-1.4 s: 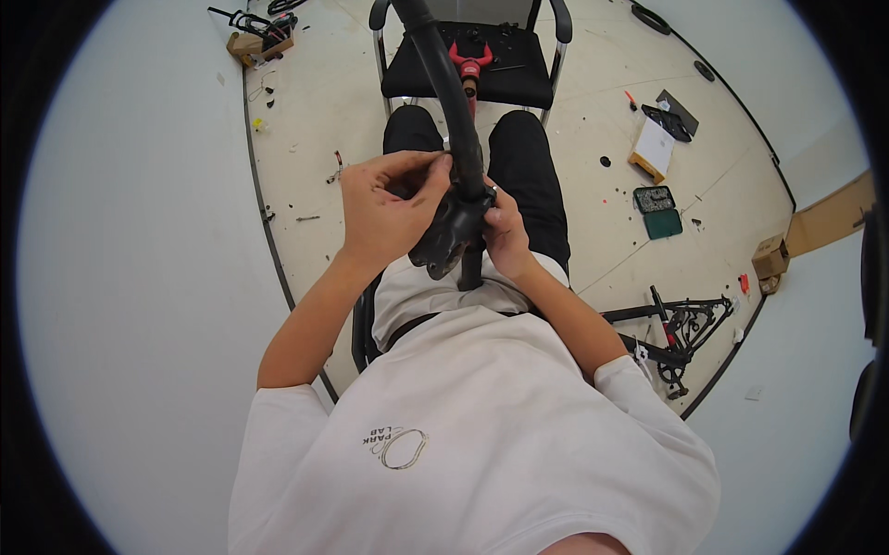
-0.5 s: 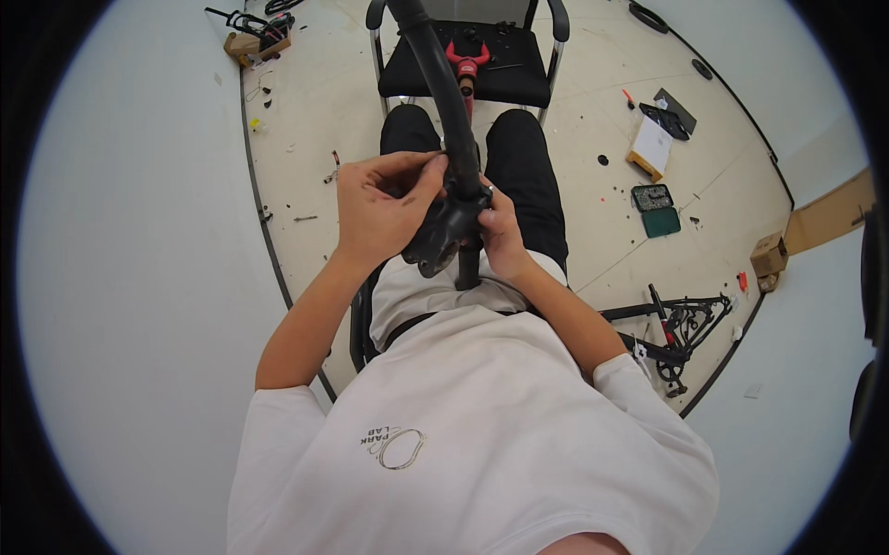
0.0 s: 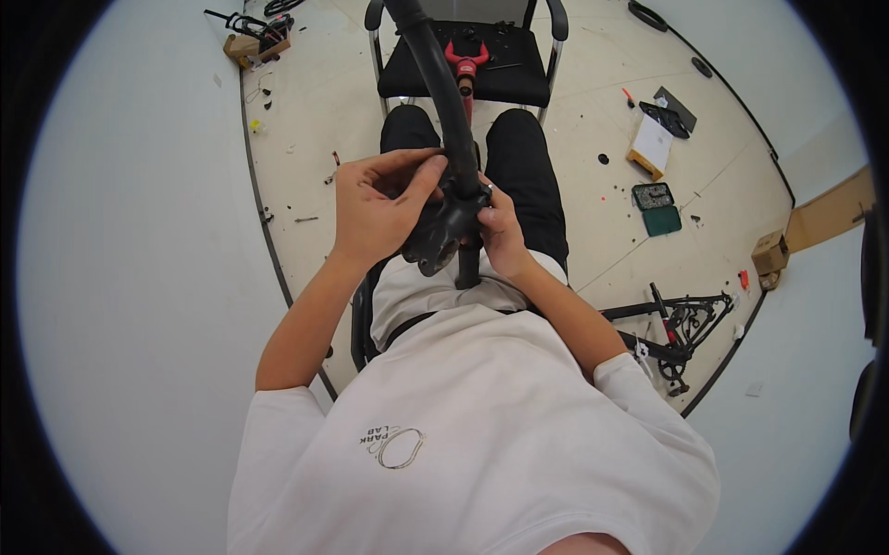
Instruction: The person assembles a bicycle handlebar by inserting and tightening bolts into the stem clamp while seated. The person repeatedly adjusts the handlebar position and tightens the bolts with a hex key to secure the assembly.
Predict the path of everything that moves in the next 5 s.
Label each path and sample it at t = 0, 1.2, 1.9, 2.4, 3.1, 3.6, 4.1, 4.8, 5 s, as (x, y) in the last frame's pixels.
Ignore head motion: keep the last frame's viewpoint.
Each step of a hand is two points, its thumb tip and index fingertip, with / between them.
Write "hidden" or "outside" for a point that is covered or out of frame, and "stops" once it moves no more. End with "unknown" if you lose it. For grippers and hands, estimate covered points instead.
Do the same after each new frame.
black bicycle handlebar with stem: (465, 194) (457, 205) (470, 200) (465, 198) (483, 203) (480, 213) (448, 200) (468, 191) (471, 192)
left hand: (440, 162)/(444, 155) (438, 163)/(438, 167) (446, 171)/(446, 168) (440, 170)/(440, 168) (456, 176)/(460, 158) (471, 188)/(473, 172) (436, 161)/(425, 150) (454, 220)/(448, 164) (459, 227)/(454, 181)
right hand: (482, 214)/(450, 184) (470, 228)/(437, 194) (489, 211)/(444, 181) (483, 215)/(438, 183) (511, 202)/(459, 192) (506, 206)/(458, 207) (458, 208)/(439, 175) (470, 205)/(466, 175) (475, 209)/(471, 175)

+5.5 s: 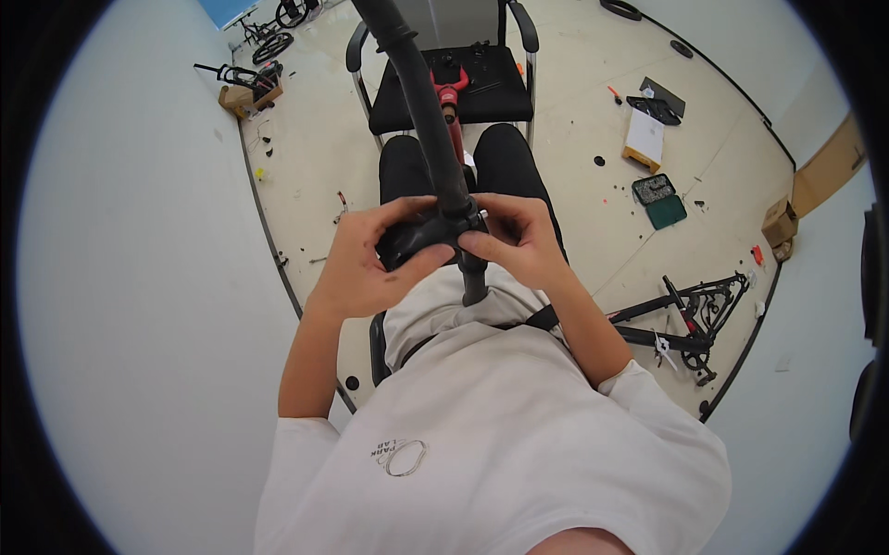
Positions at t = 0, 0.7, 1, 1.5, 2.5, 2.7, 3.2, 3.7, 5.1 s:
black bicycle handlebar with stem: (460, 221) (440, 244) (445, 246) (467, 238) (453, 213) (449, 217) (455, 223) (432, 205) (410, 213)
left hand: (439, 250)/(437, 206) (411, 223)/(412, 192) (432, 225)/(426, 186) (459, 278)/(446, 203) (447, 249)/(426, 198) (442, 250)/(421, 204) (439, 247)/(419, 199) (422, 230)/(404, 193) (392, 247)/(383, 179)
right hand: (461, 244)/(455, 206) (449, 277)/(442, 226) (438, 286)/(435, 225) (464, 257)/(457, 220) (437, 178)/(445, 167) (444, 176)/(437, 158) (448, 164)/(420, 164) (454, 223)/(442, 184) (427, 266)/(424, 258)

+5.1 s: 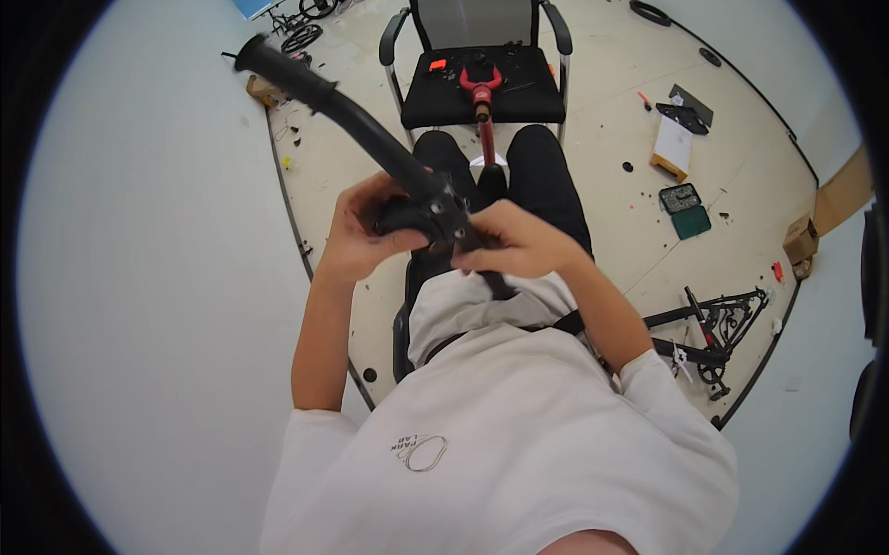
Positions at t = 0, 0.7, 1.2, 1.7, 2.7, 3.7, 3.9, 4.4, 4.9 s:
black bicycle handlebar with stem: (444, 211) (449, 217) (461, 203) (415, 154) (420, 158) (389, 156) (421, 161) (439, 171) (445, 173)
L-shaped hex key: hidden hidden (485, 303) hidden hidden (598, 178) (571, 166) (395, 109) (437, 133)
left hand: (426, 244)/(419, 176) (435, 264)/(429, 176) (457, 246)/(452, 173) (417, 179)/(410, 129) (425, 168)/(406, 132) (424, 169)/(422, 157) (450, 186)/(443, 176) (462, 200)/(444, 214) (457, 190)/(454, 205)
right hand: (459, 265)/(456, 256) (516, 276)/(503, 272) (535, 256)/(519, 264) (480, 214)/(478, 215) (498, 231)/(510, 224) (600, 137)/(594, 161) (580, 27)/(584, 74) (371, 64)/(409, 116) (391, 125)/(395, 132)

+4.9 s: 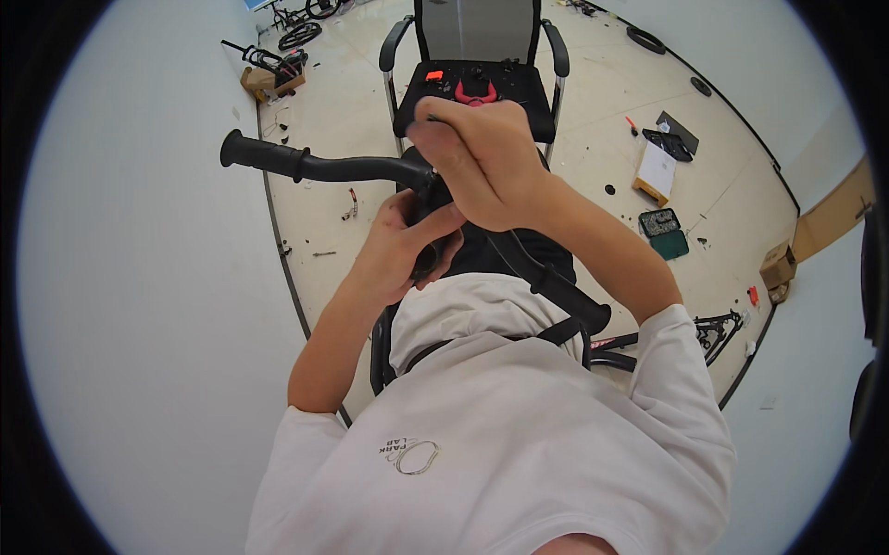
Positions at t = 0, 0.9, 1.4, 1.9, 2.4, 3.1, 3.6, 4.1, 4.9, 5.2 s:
black bicycle handlebar with stem: (447, 187) (463, 197) (438, 184) (466, 201) (409, 160) (432, 177) (446, 187) (402, 160) (385, 151) (402, 156)
L-shaped hex key: (454, 150) (517, 202) (492, 171) (466, 150) (462, 136) (469, 163) (471, 166) (469, 150) (451, 131) (438, 150)
left hand: (459, 206)/(452, 219) (459, 200)/(464, 229) (420, 183)/(469, 208) (466, 205)/(469, 221) (394, 158)/(423, 180) (431, 174)/(438, 199) (444, 195)/(454, 211) (409, 161)/(413, 180) (390, 156)/(407, 160) (414, 169)/(408, 159)
right hand: (411, 137)/(411, 144) (531, 216)/(525, 213) (527, 183)/(507, 173) (430, 120)/(414, 109) (518, 158)/(502, 142) (497, 180)/(485, 167) (474, 159)/(455, 148) (514, 181)/(511, 169) (498, 122)/(496, 133) (452, 193)/(457, 178)

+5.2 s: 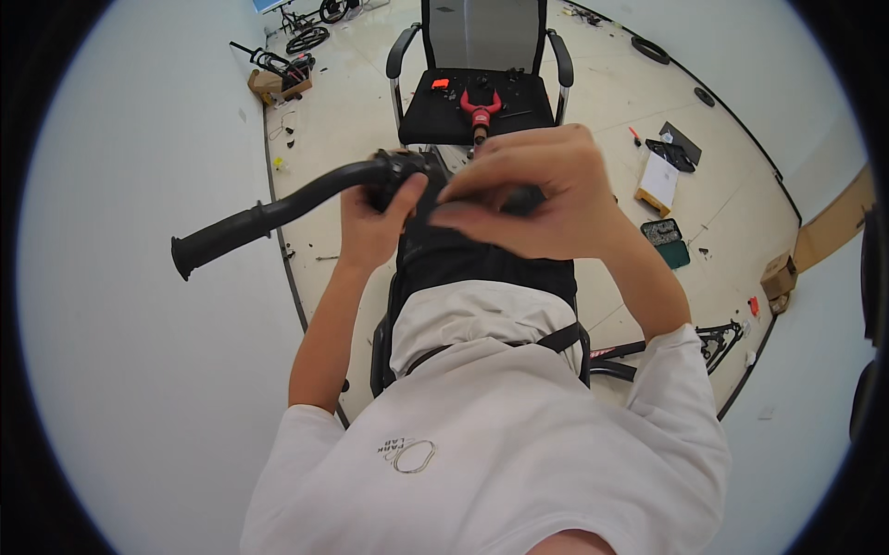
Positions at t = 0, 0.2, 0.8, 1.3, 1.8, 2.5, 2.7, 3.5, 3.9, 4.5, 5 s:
black bicycle handlebar with stem: (406, 168) (439, 211) (429, 187) (412, 174) (443, 191) (435, 181) (432, 175) (428, 189) (369, 151) (402, 162) (402, 158)
L-shaped hex key: (442, 166) (446, 178) (460, 214) (474, 170) (474, 169) (494, 193) (445, 165) (438, 164) (421, 130) (450, 145) (469, 157)
left hand: (418, 182)/(412, 170) (450, 233)/(444, 194) (445, 204)/(431, 171) (429, 194)/(424, 178) (460, 210)/(454, 183) (454, 196)/(451, 189) (448, 190)/(445, 201) (430, 236)/(450, 213) (398, 170)/(392, 178) (433, 201)/(420, 202) (433, 188)/(422, 193)
right hand: (456, 209)/(460, 194) (387, 158)/(406, 145) (472, 251)/(471, 239) (504, 181)/(503, 191) (482, 161)/(472, 165) (520, 205)/(516, 236) (474, 187)/(447, 196) (423, 147)/(399, 141) (480, 161)/(467, 146) (463, 146)/(477, 164) (531, 200)/(525, 183)

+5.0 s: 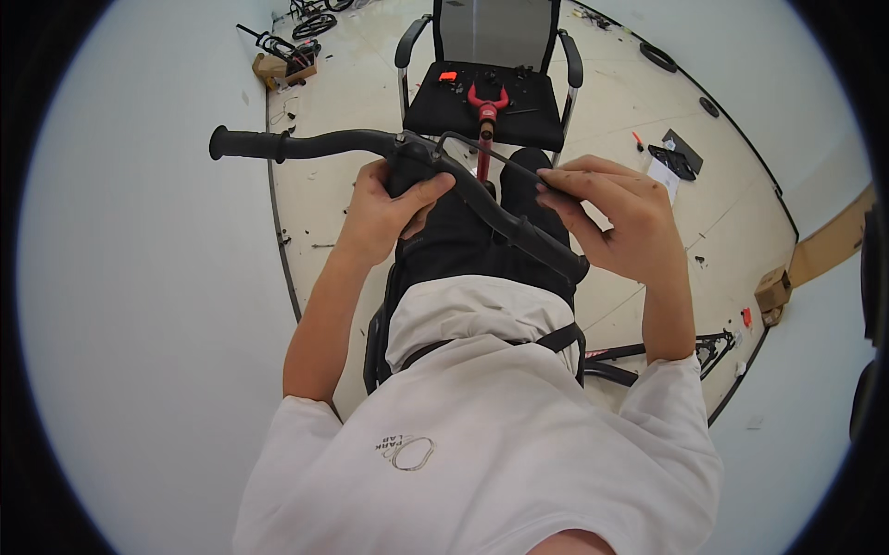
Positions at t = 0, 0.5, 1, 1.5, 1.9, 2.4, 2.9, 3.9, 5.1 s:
black bicycle handlebar with stem: (418, 150) (465, 191) (449, 186) (402, 145) (404, 150) (392, 151) (397, 151) (426, 159) (442, 185)
L-shaped hex key: (492, 154) (500, 200) (465, 153) (470, 136) (458, 142) (447, 138) (453, 137) (460, 160) (473, 177)
left hand: (449, 183)/(436, 187) (477, 235)/(468, 227) (477, 231)/(462, 222) (436, 178)/(425, 182) (435, 169)/(418, 179) (424, 161)/(408, 165) (428, 159)/(410, 161) (424, 177)/(409, 163) (464, 207)/(444, 194)
right hand: (552, 203)/(549, 185) (508, 254)/(509, 224) (433, 126)/(454, 141) (511, 140)/(521, 168) (484, 166)/(516, 182) (483, 154)/(496, 166) (484, 153)/(507, 169) (462, 171)/(475, 183) (473, 192)/(485, 195)

